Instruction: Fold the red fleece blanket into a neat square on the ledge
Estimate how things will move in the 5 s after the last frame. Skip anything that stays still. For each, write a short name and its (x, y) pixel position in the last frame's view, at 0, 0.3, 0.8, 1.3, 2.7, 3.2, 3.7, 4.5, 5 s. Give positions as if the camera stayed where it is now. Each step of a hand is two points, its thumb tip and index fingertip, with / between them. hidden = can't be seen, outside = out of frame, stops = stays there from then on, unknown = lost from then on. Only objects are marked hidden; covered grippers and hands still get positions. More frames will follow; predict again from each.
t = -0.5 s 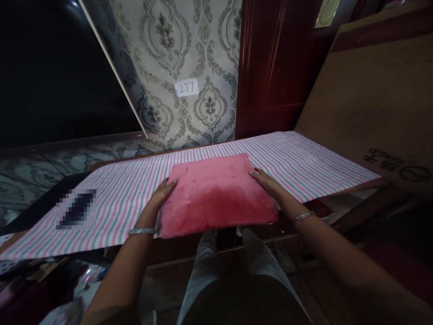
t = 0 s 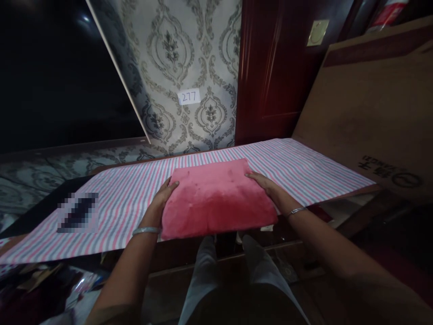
folded red fleece blanket: (215, 197) (209, 182) (208, 183) (208, 182) (208, 193) stops
left hand: (179, 180)/(175, 176) (169, 166)/(166, 160) (176, 176)/(170, 175) (172, 178)/(166, 177) (199, 174)/(195, 168) (200, 174)/(195, 168) (200, 173)/(195, 167) (178, 173)/(174, 170) (177, 168)/(175, 172)
right hand: (245, 174)/(240, 177) (242, 159)/(238, 156) (236, 173)/(238, 169) (239, 175)/(238, 174) (213, 172)/(215, 165) (213, 172)/(215, 165) (213, 172)/(216, 164) (230, 165)/(234, 158) (229, 162)/(230, 167)

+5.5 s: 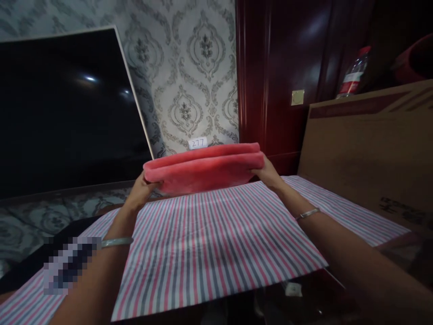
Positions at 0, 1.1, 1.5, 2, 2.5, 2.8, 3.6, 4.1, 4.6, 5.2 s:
folded red fleece blanket: (204, 168) (217, 234) stops
right hand: (246, 171)/(248, 155) (245, 252)/(239, 233) (247, 257)/(241, 238) (247, 257)/(240, 238) (247, 257)/(240, 238) (247, 257)/(240, 238) (225, 211)/(224, 199) (222, 217)/(225, 205) stops

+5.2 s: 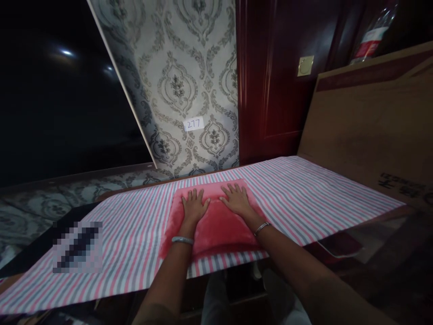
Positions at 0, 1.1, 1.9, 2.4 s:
left hand: (207, 199)/(201, 190) (192, 207)/(187, 198) (176, 226)/(167, 217) (176, 230)/(172, 221)
right hand: (220, 198)/(222, 187) (233, 206)/(233, 193) (259, 215)/(261, 201) (260, 218)/(259, 200)

